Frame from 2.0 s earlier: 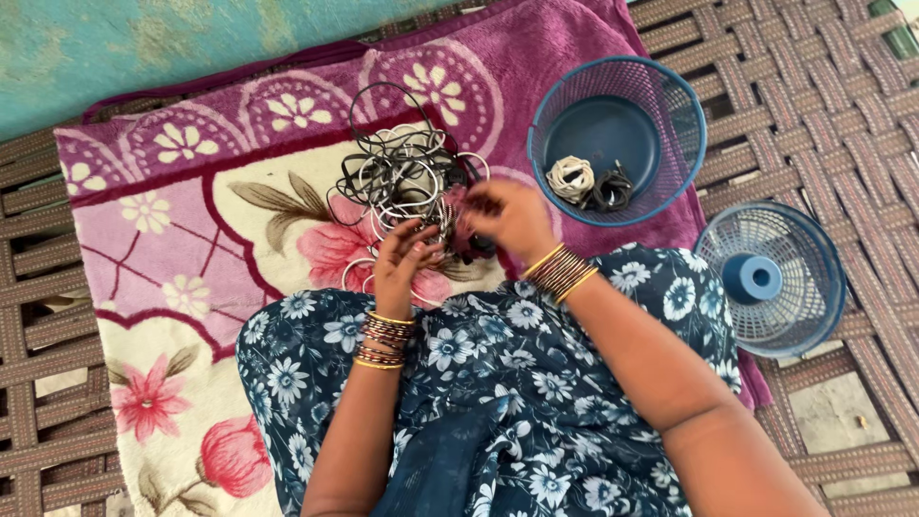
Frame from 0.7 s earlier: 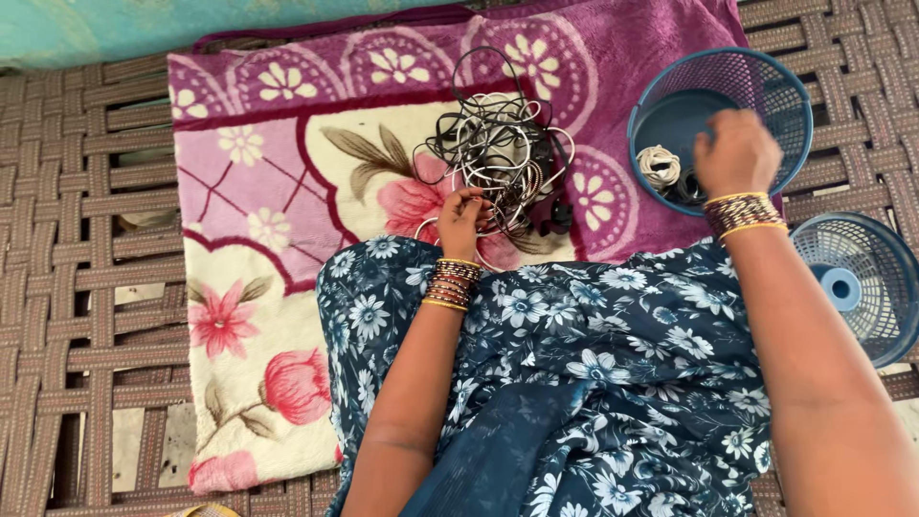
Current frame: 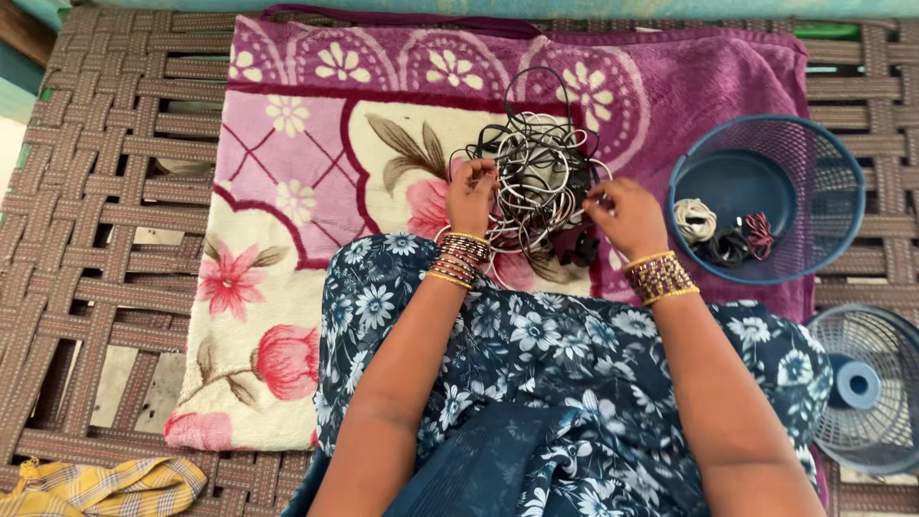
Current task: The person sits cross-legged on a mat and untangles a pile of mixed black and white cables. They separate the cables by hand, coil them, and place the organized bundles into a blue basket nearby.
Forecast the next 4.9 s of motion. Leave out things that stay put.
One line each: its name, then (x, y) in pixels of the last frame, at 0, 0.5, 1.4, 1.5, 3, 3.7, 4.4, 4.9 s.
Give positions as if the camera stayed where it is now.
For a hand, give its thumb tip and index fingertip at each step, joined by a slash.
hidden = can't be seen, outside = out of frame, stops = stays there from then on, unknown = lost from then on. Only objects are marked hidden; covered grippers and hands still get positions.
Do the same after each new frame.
brown braided cable: hidden hidden (671, 179) (671, 177) (652, 163) (619, 200) (608, 209) (601, 200)
tangle of black and white cables: (534, 175) (525, 138) (529, 152) (529, 152) (532, 168) (529, 164) (534, 173) (536, 159)
left hand: (492, 173)/(492, 163) (540, 169)/(535, 146) (559, 199)/(558, 189) (560, 198)/(562, 188) (471, 155)/(486, 161) (551, 199)/(557, 184) (544, 215)/(535, 211) (548, 185)/(549, 178)
right hand: (586, 205)/(593, 198) (559, 207)/(576, 208) (776, 167)/(745, 193) (770, 166)/(737, 187) (726, 146)/(705, 164) (620, 182)/(628, 170) (572, 211)/(582, 207) (564, 199)/(571, 200)

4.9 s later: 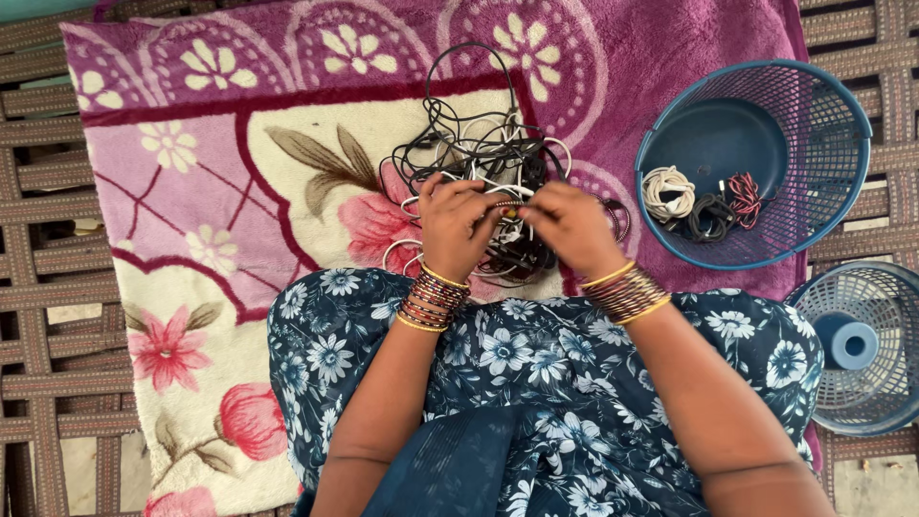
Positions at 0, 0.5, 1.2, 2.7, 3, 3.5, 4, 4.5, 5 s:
brown braided cable: (567, 215) (617, 212) (560, 212) (658, 314) (651, 307) (656, 305) stops
tangle of black and white cables: (484, 175) (483, 180) (484, 180) (495, 193) stops
left hand: (503, 209)/(502, 200) (498, 206)/(499, 197) (515, 215)/(510, 209) outside outside (514, 466)/(518, 463) (476, 441)/(483, 440) outside outside
right hand: (525, 216)/(534, 214) (700, 175)/(667, 195) (552, 204)/(556, 208) (749, 387)/(729, 367) (745, 383)/(730, 369) (742, 381)/(728, 368) (742, 374)/(728, 362) stops

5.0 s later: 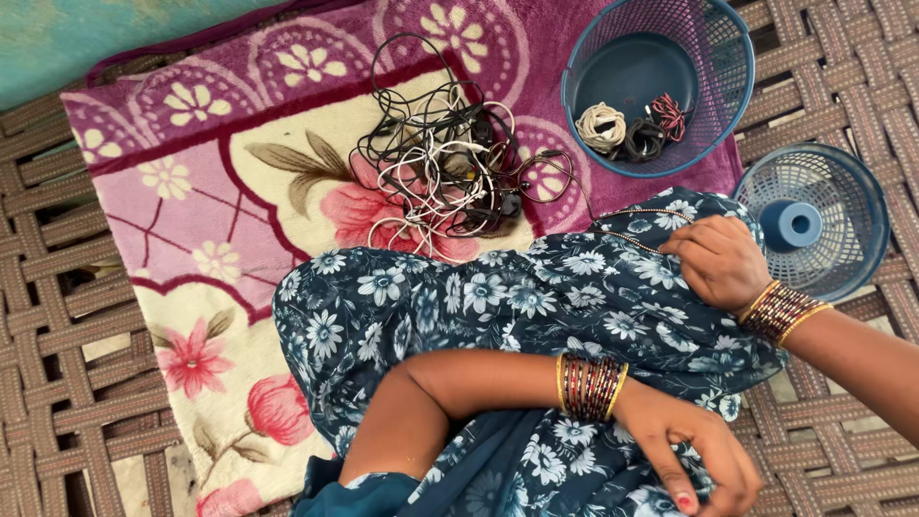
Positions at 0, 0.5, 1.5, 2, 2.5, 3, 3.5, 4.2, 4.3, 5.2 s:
brown braided cable: (593, 218) (594, 220) (593, 222) (554, 185) (529, 167) (501, 165) (532, 171) (552, 208) (550, 205) (496, 183)
left hand: outside/(691, 513) (686, 491)/(668, 481) (511, 417)/(540, 393) (399, 328)/(414, 324) (481, 184)/(493, 189) (448, 166)/(460, 148) (457, 164)/(461, 149) (465, 172)/(469, 160) (464, 172)/(468, 160) (472, 172)/(473, 169)
right hand: (683, 261)/(667, 252) (681, 263)/(667, 254) (674, 262)/(663, 254) (556, 167)/(561, 165) (547, 126)/(540, 125) (500, 161)/(498, 147) (496, 217)/(500, 213) (517, 279)/(512, 268) (518, 276)/(519, 272) (490, 186)/(488, 174)

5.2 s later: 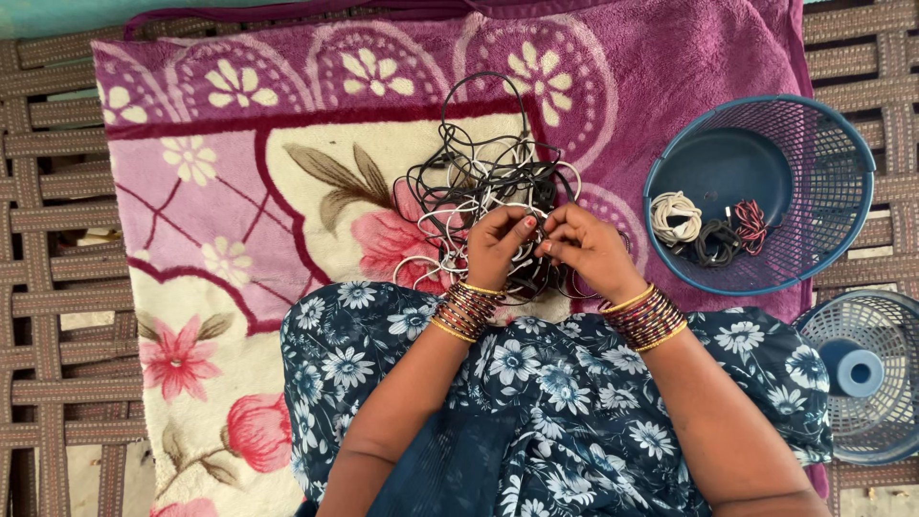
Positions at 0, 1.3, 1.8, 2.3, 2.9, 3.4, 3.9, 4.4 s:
right hand: (547, 246)/(549, 231) (550, 231)/(545, 230) (554, 231)/(554, 223) (554, 234)/(554, 226) (545, 240)/(547, 225) (550, 234)/(552, 224) (553, 233)/(554, 224) (559, 219)/(546, 226)

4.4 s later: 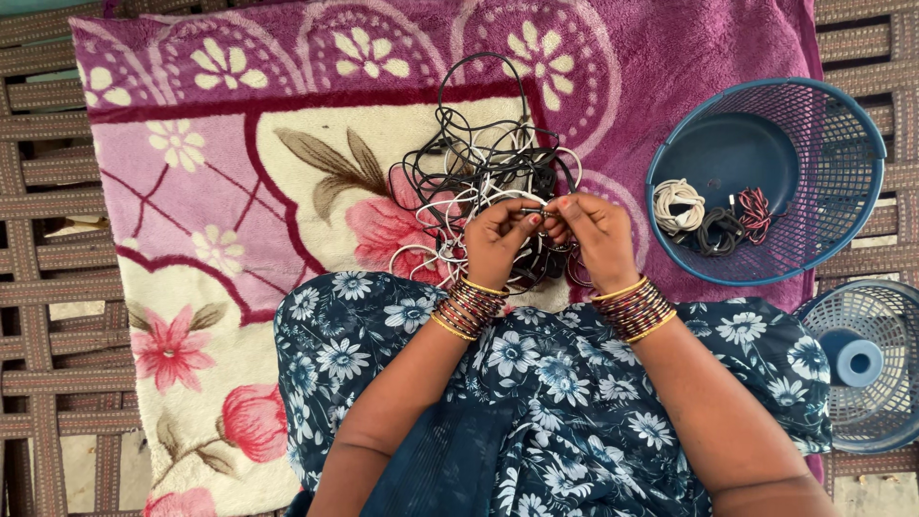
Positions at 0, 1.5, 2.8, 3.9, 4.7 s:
right hand: (564, 204)/(550, 212) (550, 232)/(552, 212) (559, 229)/(561, 220) stops

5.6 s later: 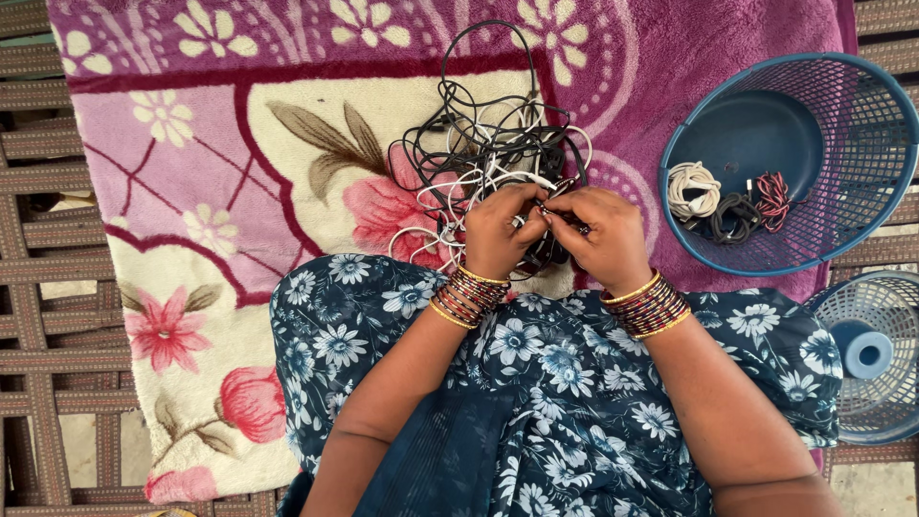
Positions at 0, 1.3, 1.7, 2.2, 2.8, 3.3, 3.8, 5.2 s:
brown braided cable: (547, 208) (552, 207) (562, 254) (546, 257) (566, 239) (577, 226) (538, 181) (563, 214)
left hand: (541, 211)/(539, 191) (541, 201)/(544, 188) (555, 256)/(564, 249) (433, 252)/(437, 263) (332, 187)/(354, 187) (530, 243)/(526, 231) (345, 170)/(361, 186) (461, 188)/(460, 185)
right hand: (551, 218)/(551, 205) (553, 206)/(559, 192) (557, 244)/(552, 223) (563, 252)/(559, 252) (609, 256)/(608, 262) (532, 249)/(534, 248) (602, 186)/(602, 199) (586, 204)/(594, 220)

